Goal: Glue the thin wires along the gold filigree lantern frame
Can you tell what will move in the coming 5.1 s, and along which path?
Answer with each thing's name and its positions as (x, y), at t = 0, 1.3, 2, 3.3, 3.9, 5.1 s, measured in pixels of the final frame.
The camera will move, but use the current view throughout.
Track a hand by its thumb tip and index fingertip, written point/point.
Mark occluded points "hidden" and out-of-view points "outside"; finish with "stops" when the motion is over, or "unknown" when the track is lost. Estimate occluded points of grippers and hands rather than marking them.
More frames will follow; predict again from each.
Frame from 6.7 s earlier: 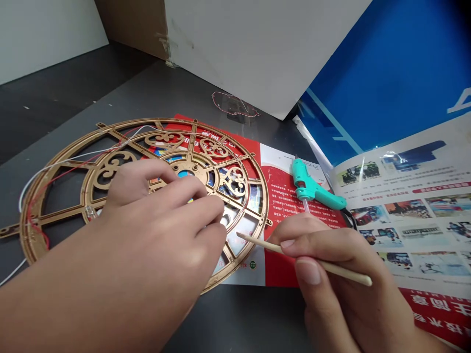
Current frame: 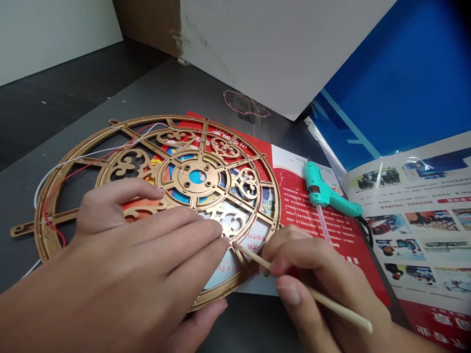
thin wooden stick: (303, 286) (310, 291) (274, 294) (288, 299) (290, 296) (279, 281)
left hand: (221, 288)/(228, 256) (230, 292)/(232, 262) (226, 291)/(217, 280) (226, 291)/(227, 262) (213, 292)/(217, 282) (217, 290)/(226, 268)
right hand: (268, 264)/(256, 278) (252, 263)/(256, 286) (248, 278)/(252, 299) (257, 268)/(249, 284) (257, 268)/(250, 293) (190, 294)/(215, 272)

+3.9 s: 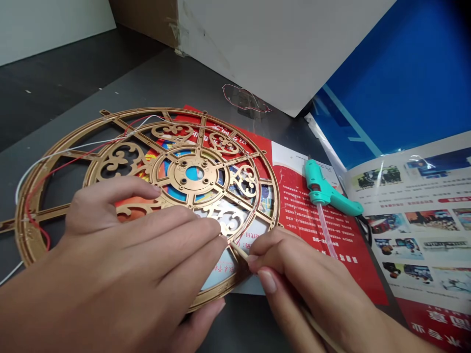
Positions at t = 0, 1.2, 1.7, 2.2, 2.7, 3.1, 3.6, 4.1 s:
thin wooden stick: (290, 298) (278, 283) (250, 274) (249, 271) (268, 275) (248, 266) stops
left hand: (210, 293)/(214, 282) (214, 290)/(223, 268) (208, 294)/(219, 276) (217, 290)/(221, 271) (219, 288)/(222, 255) (202, 306)/(215, 284) (225, 297)/(222, 259) (225, 289)/(223, 258)
right hand: (256, 269)/(248, 295) (185, 297)/(212, 273) (244, 283)/(241, 306) (252, 279)/(242, 306) (264, 275)/(261, 301) (262, 271)/(247, 299) (254, 276)/(243, 300) (250, 279)/(238, 303)

